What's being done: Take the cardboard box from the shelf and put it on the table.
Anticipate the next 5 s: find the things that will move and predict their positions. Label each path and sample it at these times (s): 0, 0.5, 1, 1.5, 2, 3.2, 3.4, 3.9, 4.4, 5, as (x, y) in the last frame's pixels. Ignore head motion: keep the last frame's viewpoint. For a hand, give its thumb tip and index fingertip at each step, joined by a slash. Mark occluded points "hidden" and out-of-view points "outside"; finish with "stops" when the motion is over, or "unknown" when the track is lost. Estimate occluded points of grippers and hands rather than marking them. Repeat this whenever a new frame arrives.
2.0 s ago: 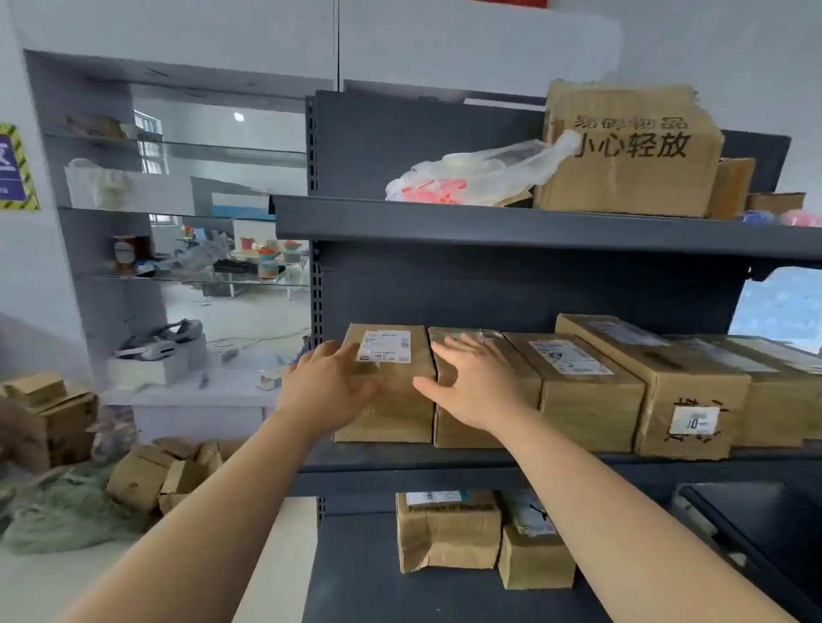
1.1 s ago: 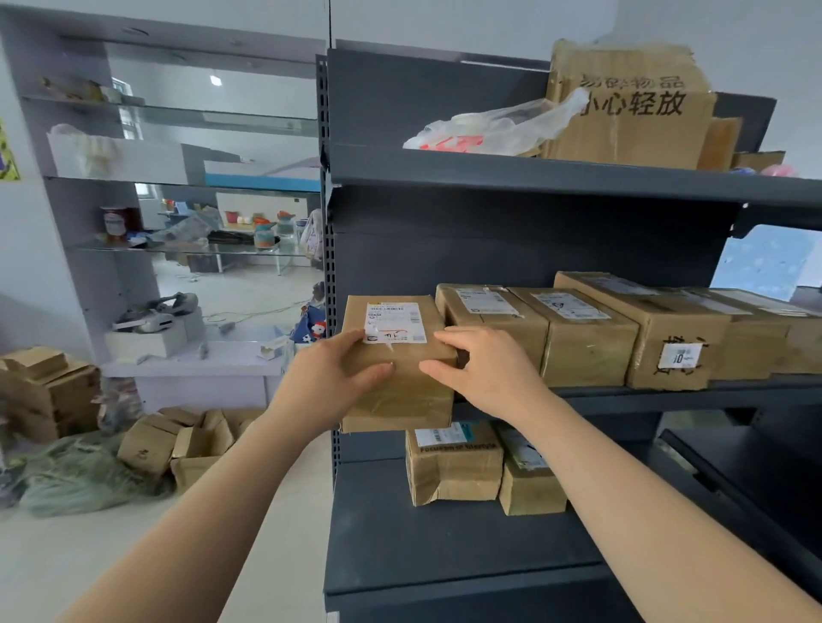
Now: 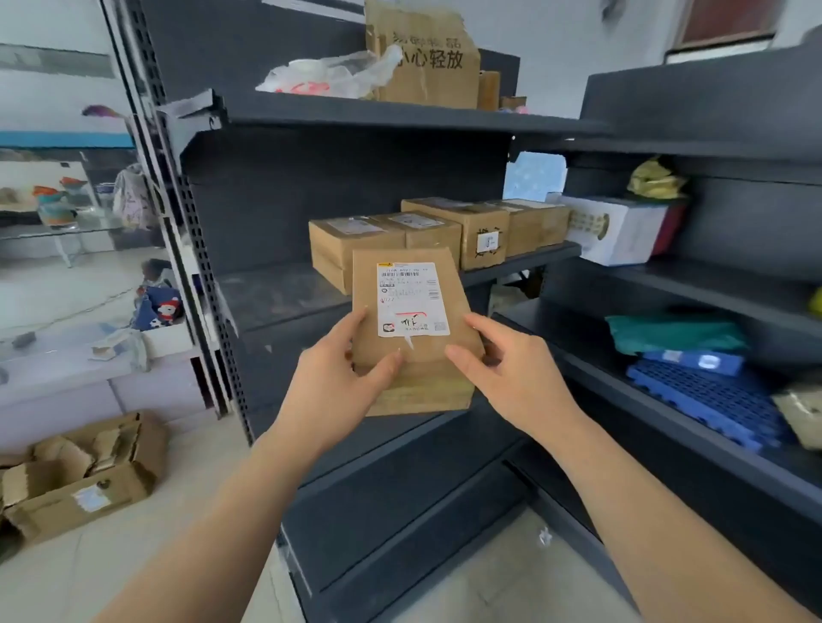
cardboard box with red-marked white label: (411, 328) (780, 442) outside hidden hidden hidden hidden hidden hidden hidden
left hand: (401, 351)/(365, 299) (772, 459)/(721, 382) outside unknown
right hand: (447, 348)/(460, 307) outside outside unknown

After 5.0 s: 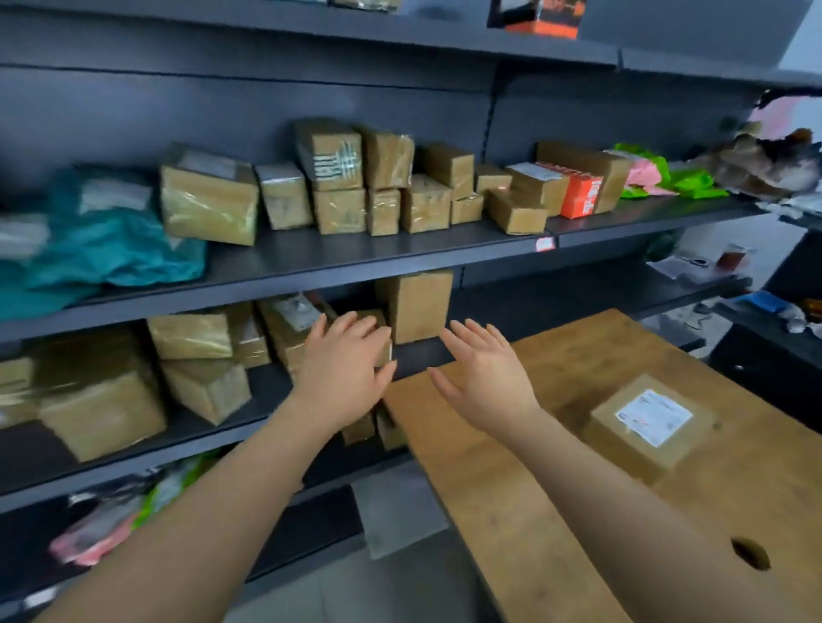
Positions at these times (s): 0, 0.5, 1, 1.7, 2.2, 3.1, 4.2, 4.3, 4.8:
left hand: (397, 357)/(392, 323) outside unknown
right hand: (428, 364)/(440, 325) outside/(17, 359) outside unknown

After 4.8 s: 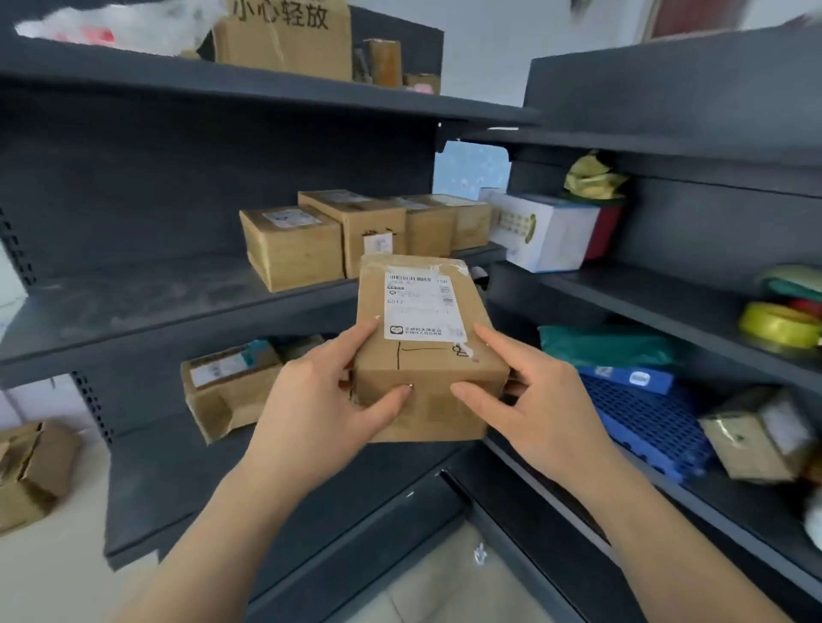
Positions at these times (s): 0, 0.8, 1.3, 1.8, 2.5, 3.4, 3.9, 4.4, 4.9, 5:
cardboard box with white label and clear tape: (424, 344) outside hidden hidden hidden hidden hidden hidden hidden hidden
left hand: (410, 396)/(385, 309) outside unknown
right hand: (457, 388)/(474, 314) outside unknown

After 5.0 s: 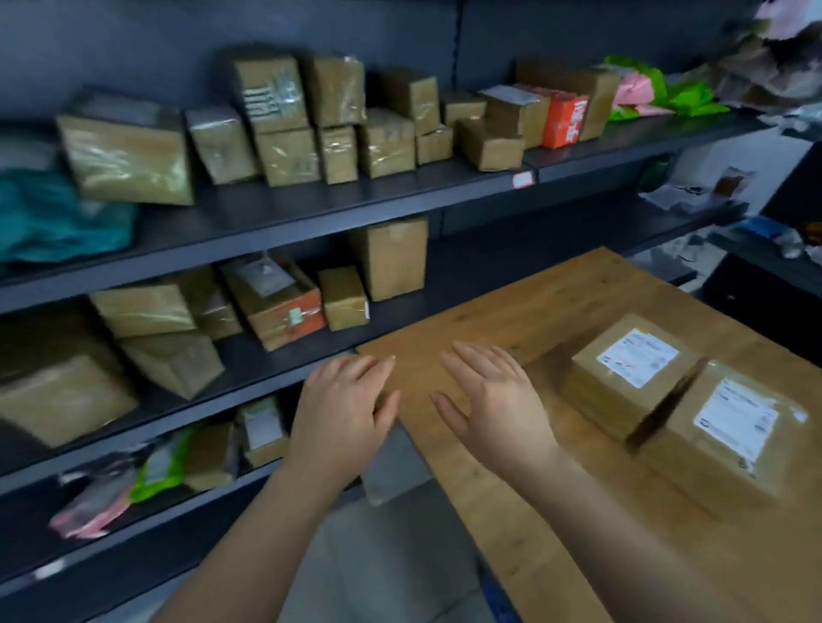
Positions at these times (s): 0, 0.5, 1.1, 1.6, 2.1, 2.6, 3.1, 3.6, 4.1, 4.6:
left hand: (394, 391)/(387, 365) outside outside unknown
right hand: (437, 397)/(444, 360) outside/(2, 441) outside unknown

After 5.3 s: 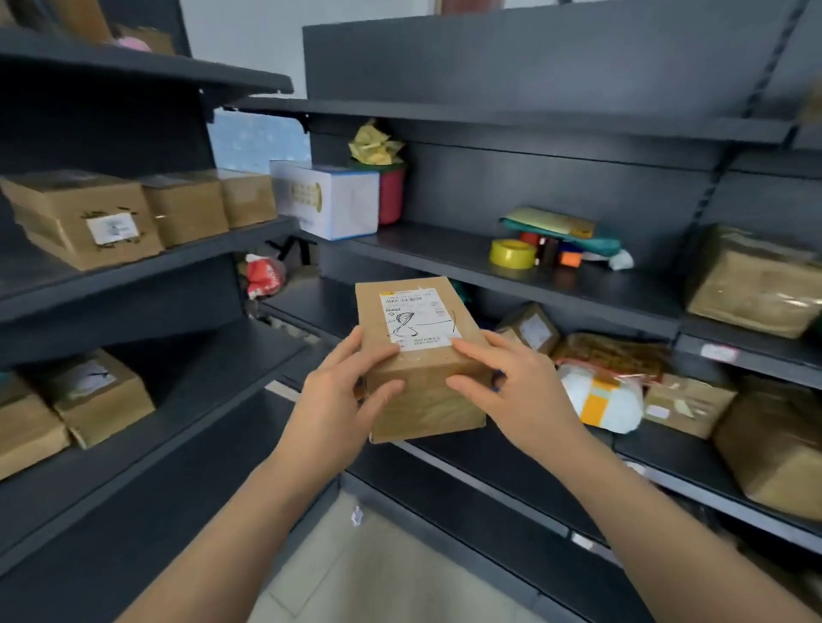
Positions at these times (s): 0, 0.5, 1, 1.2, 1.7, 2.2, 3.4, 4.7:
cardboard box with black scribble on label: (420, 356) (691, 402) outside outside hidden hidden hidden hidden
left hand: (399, 381)/(402, 341) (664, 418)/(678, 379) outside outside unknown
right hand: (449, 381)/(450, 340) (721, 447)/(733, 405) outside outside unknown

